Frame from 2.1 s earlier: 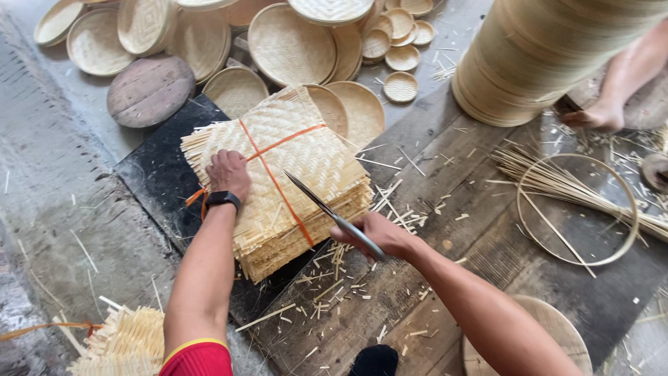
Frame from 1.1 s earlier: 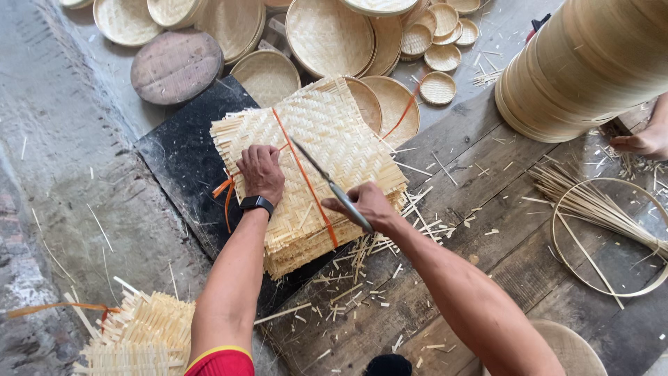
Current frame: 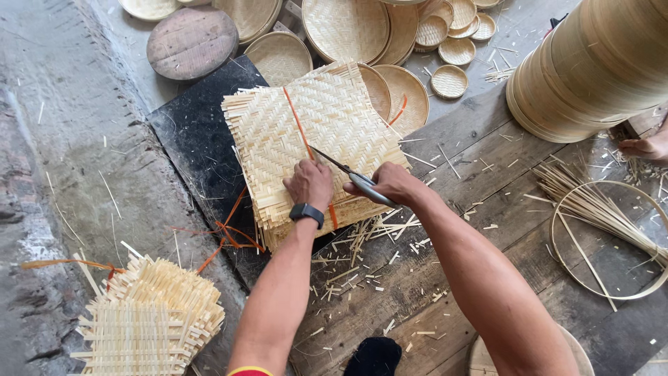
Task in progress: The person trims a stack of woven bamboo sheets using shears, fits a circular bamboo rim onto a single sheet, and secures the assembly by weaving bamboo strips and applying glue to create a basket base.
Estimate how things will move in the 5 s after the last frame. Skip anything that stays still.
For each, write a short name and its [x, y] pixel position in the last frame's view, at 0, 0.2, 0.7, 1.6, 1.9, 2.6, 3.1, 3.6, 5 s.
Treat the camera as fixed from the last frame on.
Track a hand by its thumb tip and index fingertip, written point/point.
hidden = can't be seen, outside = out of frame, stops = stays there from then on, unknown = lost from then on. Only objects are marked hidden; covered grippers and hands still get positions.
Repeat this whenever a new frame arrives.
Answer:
large metal shears: [352, 174] [357, 173] [357, 183] [560, 359] outside outside outside stops
square woven bamboo sheet: [316, 142] [316, 142] [316, 142] [318, 135] [330, 119] [327, 139] [334, 128] hidden outside
round wooden mold: [527, 360] [527, 360] [527, 360] [527, 360] [527, 360] [527, 360] outside [507, 361] [507, 361]
orange plastic tie: [310, 155] [312, 156] [309, 156] [399, 236] stops
left hand: [321, 166]/[315, 170] [322, 167]/[315, 174] [319, 172]/[317, 174] [328, 208]/[320, 173] [320, 159]/[314, 165] [295, 186]/[301, 195] [294, 166]/[291, 161] unknown
right hand: [349, 190]/[389, 198] [353, 186]/[394, 197] [355, 197]/[393, 202] outside outside outside outside outside outside/[509, 371]

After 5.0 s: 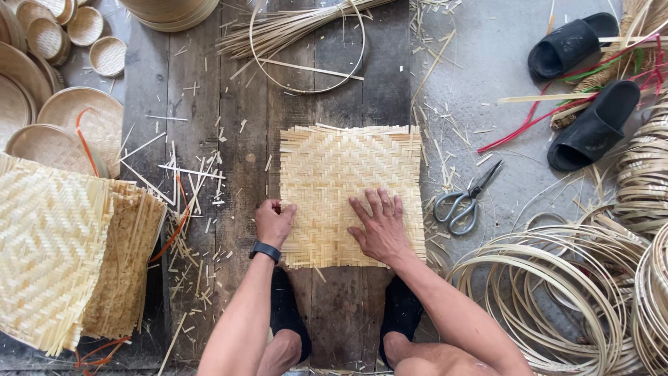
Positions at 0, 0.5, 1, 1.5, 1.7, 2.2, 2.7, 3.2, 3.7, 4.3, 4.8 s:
square woven bamboo sheet: [351, 195] [374, 189] [347, 187] [348, 181] stops
bundle of bamboo hoops: [532, 308] [532, 308] [532, 308] [539, 315] [533, 320] [591, 369] outside outside hidden hidden hidden
left hand: [294, 205]/[283, 204] [353, 237]/[350, 236] [296, 201]/[283, 195] [295, 188]/[260, 177] [292, 189]/[260, 178] [286, 184]/[260, 176] [295, 184]/[269, 174] [314, 192]/[288, 175] [325, 202]/[306, 182] [472, 244]/[475, 226] [401, 213]/[416, 188]
right hand: [348, 229]/[351, 196] [354, 225]/[361, 199] [361, 218]/[365, 188] [561, 287]/[573, 263] [581, 297]/[587, 275] outside outside outside [512, 321]/[523, 309] [482, 245]/[485, 237] [440, 235]/[480, 187]

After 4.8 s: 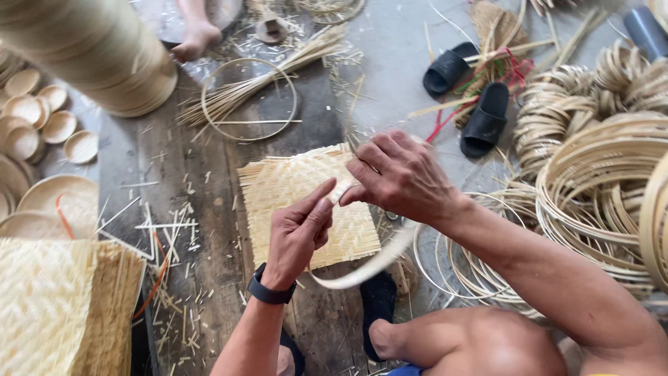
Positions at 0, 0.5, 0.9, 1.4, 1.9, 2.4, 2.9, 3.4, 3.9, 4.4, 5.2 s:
single bamboo hoop: hidden outside [223, 374] [275, 246] [268, 196] [269, 190] [288, 198] [284, 190] [287, 198] [286, 196] [288, 158]
left hand: [324, 203]/[334, 186] [282, 178]/[310, 236] [279, 190]/[311, 238] [242, 185]/[261, 198] [221, 189]/[236, 208] [216, 194]/[230, 205] [251, 226]/[244, 223] [251, 228]/[244, 225] [252, 227]/[246, 226] [253, 226]/[249, 225] [296, 163]/[296, 160]
right hand: [341, 203]/[353, 163] [316, 213]/[337, 210] [315, 217]/[334, 211] [398, 140]/[384, 154] [403, 139]/[373, 157] [379, 156]/[365, 158] [353, 200]/[352, 183] [349, 200]/[354, 192] [350, 200]/[355, 195] [352, 201]/[355, 196] [294, 267]/[283, 231]

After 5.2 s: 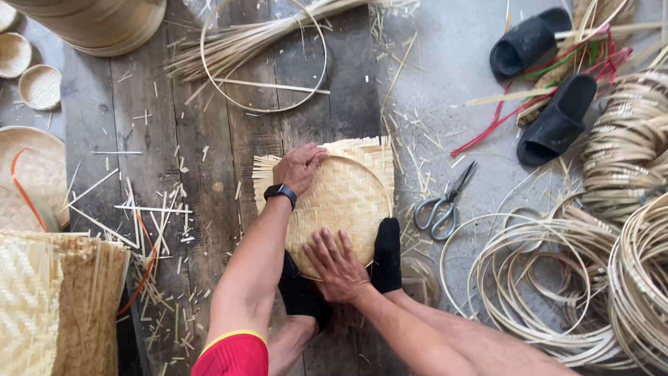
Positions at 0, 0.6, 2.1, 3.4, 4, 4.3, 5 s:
square woven bamboo sheet: [334, 209] [333, 221] [333, 227] [324, 217] [342, 230] [343, 233] [349, 248]
round wooden mold: hidden hidden hidden hidden [342, 227] [342, 231] [349, 244]
single bamboo hoop: [339, 216] [335, 222] [335, 228] [324, 218] [342, 230] [343, 233] [349, 246]
left hand: [324, 157]/[324, 151] [328, 153]/[317, 166] [276, 181]/[281, 199] [255, 211]/[268, 211] [282, 218]/[275, 214] [336, 236]/[296, 225] [334, 235]/[297, 213]
right hand: [315, 283]/[306, 245] [334, 156]/[336, 161] [292, 166]/[313, 173] [385, 186]/[369, 197] [398, 207]/[399, 199] [356, 220]/[360, 186] [372, 232]/[377, 212]

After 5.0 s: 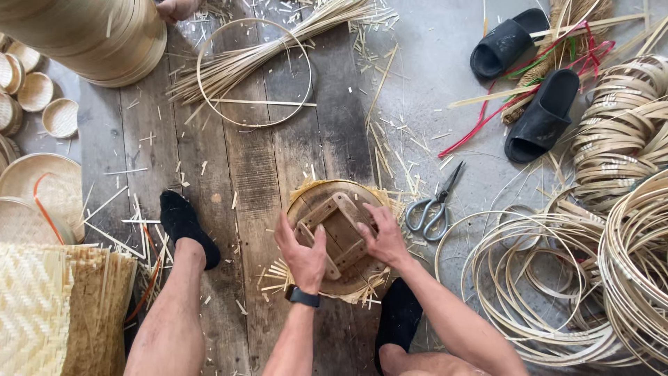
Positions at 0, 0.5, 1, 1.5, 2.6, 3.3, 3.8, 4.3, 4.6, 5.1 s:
large metal shears: [438, 200] [433, 200] [442, 204] [405, 195] [395, 200] [384, 196] [409, 219] [408, 226] [394, 208] [387, 195]
square woven bamboo sheet: [336, 240] [332, 239] [332, 239] [327, 236] [328, 227] [327, 224] [327, 224] [327, 223] [332, 229] [334, 231]
round wooden mold: [336, 236] [331, 236] [331, 236] [327, 235] [329, 224] [329, 222] [328, 223] [328, 222] [333, 228] [335, 230]
single bamboo hoop: [336, 238] [331, 238] [331, 238] [327, 236] [329, 225] [328, 223] [327, 223] [327, 222] [332, 228] [334, 231]
right hand: [361, 225]/[364, 205] [412, 225]/[433, 217] [426, 223]/[430, 220] [410, 212]/[423, 194] [405, 207]/[415, 201] [393, 207]/[408, 196] [406, 236]/[424, 228] [408, 241]/[423, 243] [399, 224]/[419, 213] [402, 206]/[416, 195]

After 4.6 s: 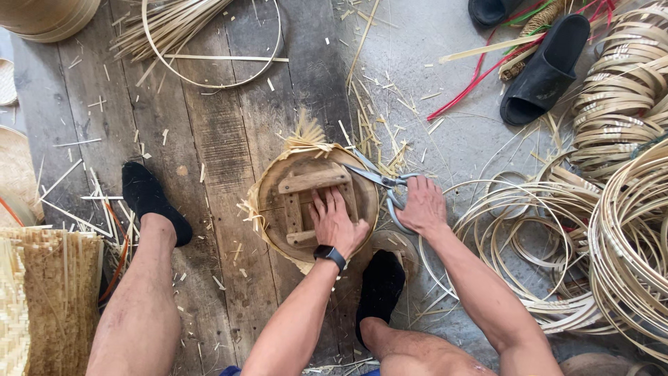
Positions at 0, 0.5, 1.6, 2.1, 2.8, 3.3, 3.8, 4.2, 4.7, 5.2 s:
large metal shears: [384, 183] [377, 168] [365, 160] [362, 164] [374, 166] [375, 167] [370, 165] [361, 162] stops
left hand: [362, 221]/[331, 186] [361, 232]/[336, 190] [331, 254]/[339, 207] [358, 208]/[310, 182] [350, 229]/[326, 184] [341, 239]/[333, 191] [332, 245]/[333, 196] [359, 206]/[313, 184] [357, 219]/[319, 185] [351, 235]/[325, 189]
right hand: [389, 200]/[411, 187] [393, 180]/[408, 167] [387, 172]/[397, 162] [383, 178]/[392, 163] [402, 181]/[404, 171] [397, 181]/[401, 172] [393, 173]/[401, 169] [385, 184]/[395, 162] [376, 177]/[373, 168] [383, 176]/[395, 165]

